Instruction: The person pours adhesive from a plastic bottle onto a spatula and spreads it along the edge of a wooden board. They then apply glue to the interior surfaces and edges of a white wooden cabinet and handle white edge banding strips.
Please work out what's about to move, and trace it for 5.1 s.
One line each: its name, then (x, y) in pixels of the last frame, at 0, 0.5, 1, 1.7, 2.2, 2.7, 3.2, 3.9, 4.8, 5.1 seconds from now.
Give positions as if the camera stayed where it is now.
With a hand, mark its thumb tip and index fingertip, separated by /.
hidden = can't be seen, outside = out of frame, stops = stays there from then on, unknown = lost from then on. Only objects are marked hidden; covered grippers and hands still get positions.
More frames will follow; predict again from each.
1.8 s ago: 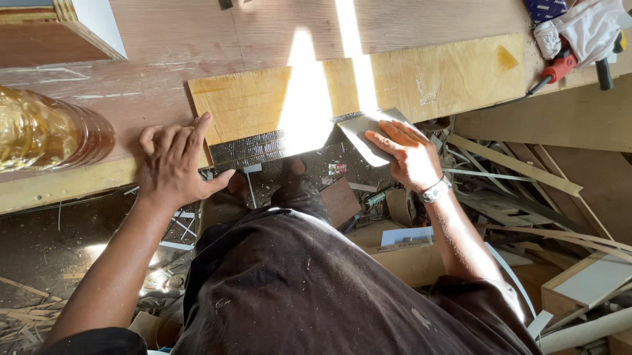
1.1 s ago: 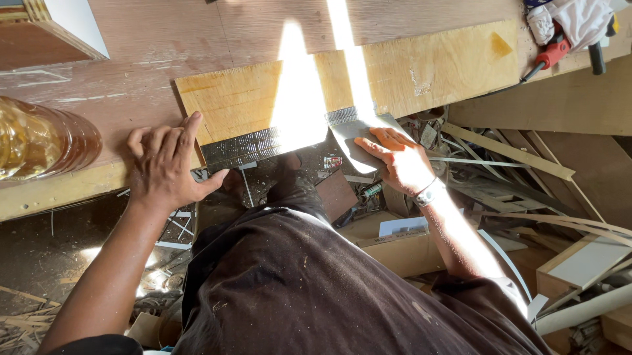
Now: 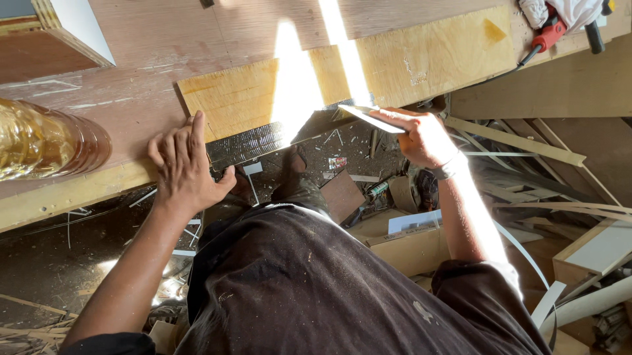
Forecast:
grey glue spatula: (373, 118) (373, 110) (375, 110) (437, 68) (452, 110) (353, 122) (344, 117) (406, 110) (421, 70) (443, 79)
short black edge banding strips: (275, 135) (275, 135) (277, 140) (292, 134) (286, 121) (281, 123) (280, 121) (284, 122) stops
left hand: (232, 170)/(202, 112) (262, 163)/(228, 123) (289, 157)/(299, 148) (301, 140)/(305, 142) (290, 137)/(298, 135) (289, 137)/(294, 136) (290, 132)/(292, 131) (290, 135)/(292, 134) (290, 128)/(296, 129) (291, 125)/(297, 128)
right hand: (403, 126)/(373, 109) (395, 115)/(372, 104) (403, 117)/(375, 107) (452, 80)/(435, 64) (478, 125)/(449, 106) (380, 140)/(347, 124) (367, 128)/(334, 130) (435, 110)/(395, 129) (443, 77)/(414, 66) (466, 85)/(444, 73)

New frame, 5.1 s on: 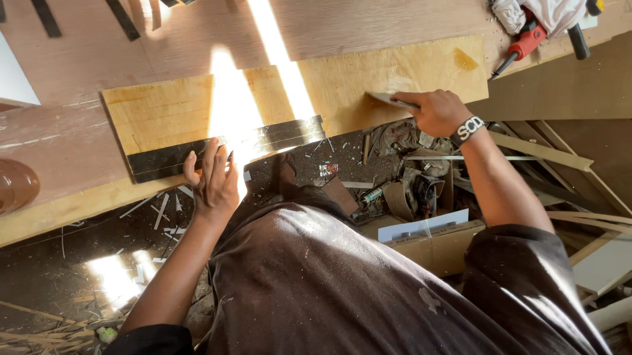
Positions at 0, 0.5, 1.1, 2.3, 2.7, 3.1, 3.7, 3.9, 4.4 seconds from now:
grey glue spatula: (392, 101) (380, 127) (392, 87) (385, 116) (263, 97) outside outside outside outside
plastic bottle of amber glue: (16, 185) (16, 185) (16, 185) (16, 185) (16, 185) outside outside outside outside
left hand: (227, 157)/(235, 159) (229, 159)/(234, 161) (226, 159)/(232, 162) (251, 160)/(230, 116) (63, 235)/outside outside outside outside outside
right hand: (414, 107)/(394, 93) (394, 132)/(372, 122) (414, 105)/(389, 84) (389, 136)/(384, 123) (233, 170)/(216, 140) outside outside outside unknown

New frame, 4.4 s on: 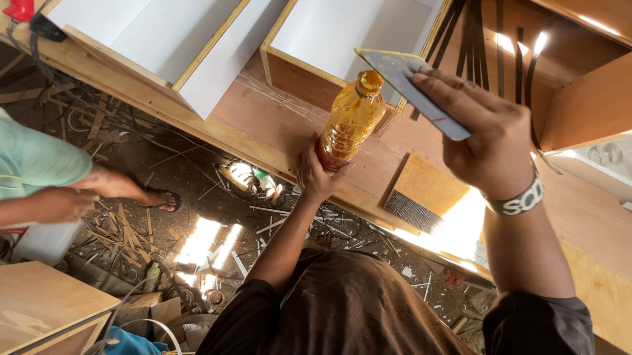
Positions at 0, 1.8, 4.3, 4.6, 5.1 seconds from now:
grey glue spatula: (410, 91) (330, 114) hidden hidden hidden
plastic bottle of amber glue: (350, 122) (327, 149) stops
long plywood board: (533, 251) (533, 251) outside outside outside
short black edge banding strips: (441, 229) (441, 229) outside outside outside
left hand: (352, 167)/(313, 137) (357, 174)/(325, 147) outside outside (575, 233)/(564, 217)

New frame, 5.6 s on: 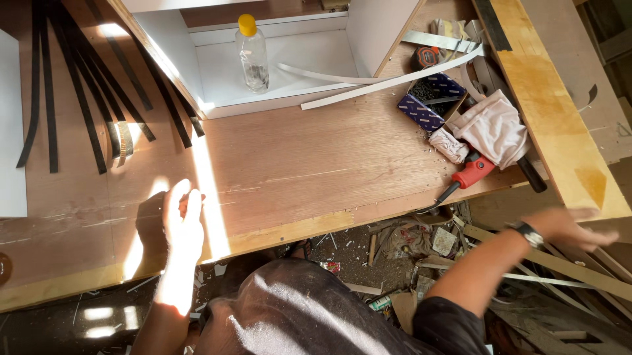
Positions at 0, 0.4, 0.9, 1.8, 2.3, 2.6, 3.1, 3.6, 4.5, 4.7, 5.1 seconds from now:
white edge banding strips: (385, 83) (381, 79) (421, 133) (459, 48) (452, 58) stops
small clear bottle with yellow cap: (253, 55) (253, 55) (253, 55) (378, 103) (424, 29) (416, 35) (406, 48) stops
left hand: (194, 194)/(186, 182) (234, 168)/(222, 153) (238, 70)/(199, 51) (403, 112)/(374, 82) (436, 40)/(412, 13) (426, 53)/(393, 30) (397, 144)/(396, 145) (287, 191)/(288, 195) (244, 198)/(251, 210) (228, 191)/(237, 218) (241, 210)/(244, 214)
right hand: (590, 202)/(614, 230) (381, 94)/(389, 62) (437, 132)/(428, 130) (495, 14)/(483, 15) (594, 85)/(579, 97) (558, 126)/(540, 143) (395, 147)/(407, 139) (284, 197)/(283, 183) (247, 160)/(253, 182) (236, 132)/(256, 159) outside

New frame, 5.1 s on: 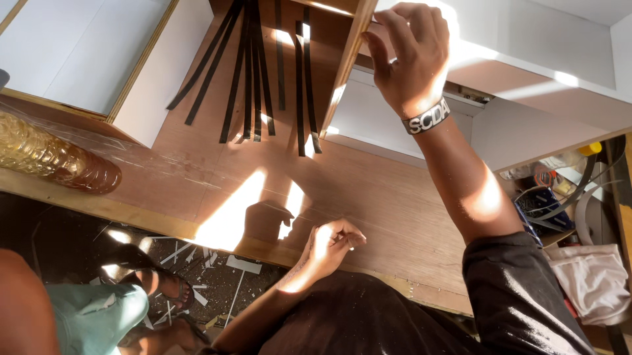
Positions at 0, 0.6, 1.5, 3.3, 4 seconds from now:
white wooden cabinet: (484, 74) (484, 74) (484, 74) (446, 211) (411, 195)
left hand: (357, 236)/(360, 241) (338, 216)/(341, 225) (336, 255)/(318, 263) (398, 331)/(399, 296) (413, 299)/(381, 267)
right hand: (373, 25)/(381, 21) (397, 145)/(405, 169) (464, 238)/(482, 261) (521, 63)/(553, 111) (425, 91)/(470, 114)

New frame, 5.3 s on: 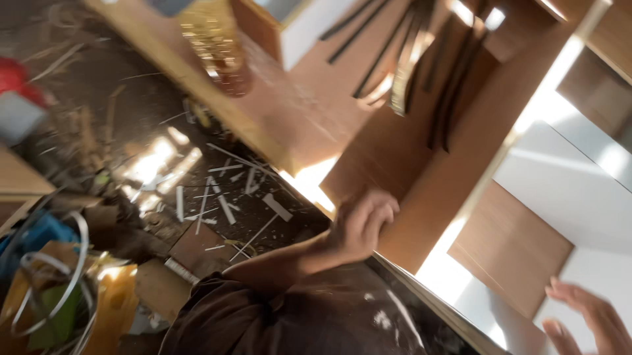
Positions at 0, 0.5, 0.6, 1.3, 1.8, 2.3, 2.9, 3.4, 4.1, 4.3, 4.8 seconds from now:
grey glue spatula: hidden outside outside (323, 144) (436, 267) (370, 266) (341, 270) (339, 269) (338, 265) (339, 264) (334, 255)
plastic bottle of amber glue: (214, 44) (214, 44) (213, 15) (274, 141) (299, 121) (321, 105) (323, 118) (310, 86) (304, 80) (303, 71) (293, 62)
left hand: (383, 208)/(390, 212) (242, 40)/(149, 5) (232, 27)/outside (280, 169)/(313, 116) (272, 152)/(324, 88) (284, 125)/(359, 56) (288, 129)/(380, 93) (290, 133)/(389, 107) (278, 127)/(382, 100) (281, 123)/(382, 98) (321, 55)/(371, 93)

